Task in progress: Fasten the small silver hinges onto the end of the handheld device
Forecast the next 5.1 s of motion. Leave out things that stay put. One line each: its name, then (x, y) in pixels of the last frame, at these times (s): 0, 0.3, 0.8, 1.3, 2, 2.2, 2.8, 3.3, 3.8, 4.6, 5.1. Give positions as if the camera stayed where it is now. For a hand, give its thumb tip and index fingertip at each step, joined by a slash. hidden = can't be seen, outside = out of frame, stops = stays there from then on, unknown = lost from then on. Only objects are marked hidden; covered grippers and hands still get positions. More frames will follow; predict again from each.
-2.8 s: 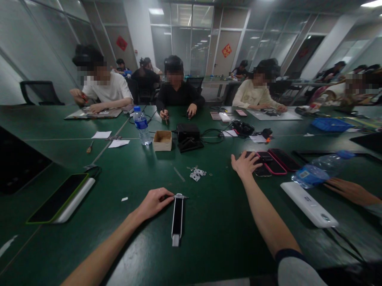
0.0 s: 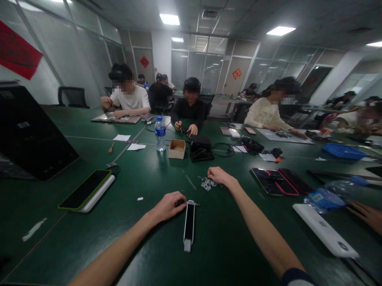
small silver hinge: (208, 176) (202, 191) (200, 201) (198, 204) (197, 204) (197, 204) (196, 204) (196, 204) (196, 203) hidden hidden
right hand: (210, 176)/(208, 178) (204, 193)/(201, 192) (203, 204)/(200, 203) (203, 206)/(199, 204) (200, 208)/(198, 205) (201, 208)/(197, 205) (198, 208)/(194, 203) (198, 207)/(196, 205) (198, 207)/(197, 205) (210, 177)/(208, 177) (210, 178)/(210, 180)

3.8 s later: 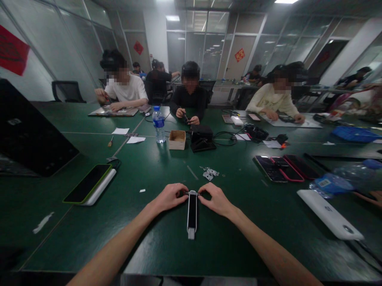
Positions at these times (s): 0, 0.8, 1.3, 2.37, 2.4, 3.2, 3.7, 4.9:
small silver hinge: hidden hidden (209, 168) (200, 193) (200, 193) (200, 193) (198, 194) hidden
right hand: (200, 196)/(199, 194) (212, 167)/(209, 167) (212, 168)/(211, 169) (204, 195)/(201, 193) (204, 195)/(201, 193) (202, 197)/(200, 195) (200, 197)/(198, 194) (204, 169)/(204, 170)

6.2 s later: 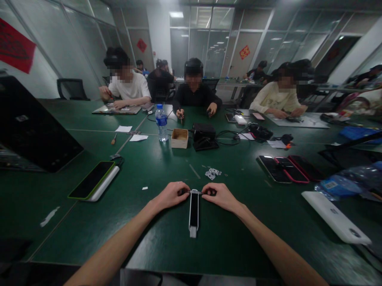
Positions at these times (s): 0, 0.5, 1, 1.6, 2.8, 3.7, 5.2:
right hand: (204, 197)/(202, 194) (202, 197)/(201, 194) (203, 197)/(201, 194) (202, 196)/(202, 195) (202, 196)/(201, 194) (199, 196)/(198, 194) (191, 182)/(188, 181)

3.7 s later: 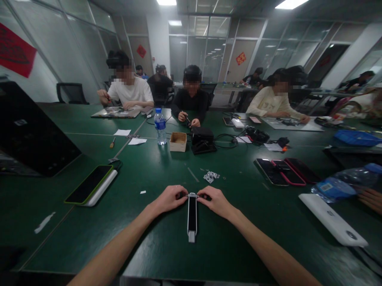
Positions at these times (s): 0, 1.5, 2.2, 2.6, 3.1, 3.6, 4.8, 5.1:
white handheld device with black face: (192, 215) (192, 219) (192, 219) (194, 219) (193, 217) (194, 220) (194, 229) (194, 227)
right hand: (198, 199)/(197, 197) (190, 185)/(186, 184) (193, 187)/(193, 188) (202, 198)/(201, 197) stops

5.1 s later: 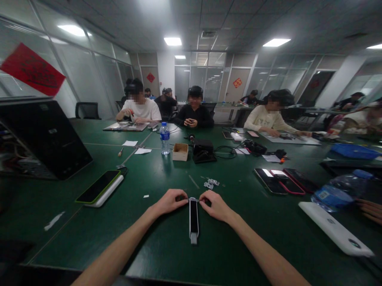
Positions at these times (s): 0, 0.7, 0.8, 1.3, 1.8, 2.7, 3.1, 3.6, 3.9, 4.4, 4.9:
white handheld device with black face: (193, 219) (195, 212) (194, 213) (194, 212) (194, 211) (195, 209) (196, 209) stops
small silver hinge: (213, 182) (213, 182) (213, 182) (213, 182) (211, 180) (220, 174) hidden hidden hidden hidden (224, 173)
right hand: (201, 202)/(200, 202) (203, 200)/(201, 200) (211, 191)/(209, 192) (225, 185)/(223, 186) (215, 182)/(212, 180) (223, 177)/(221, 176) (215, 180)/(215, 181) (216, 179)/(216, 180) (216, 179)/(217, 180) (217, 178)/(216, 178) (203, 181)/(201, 181)

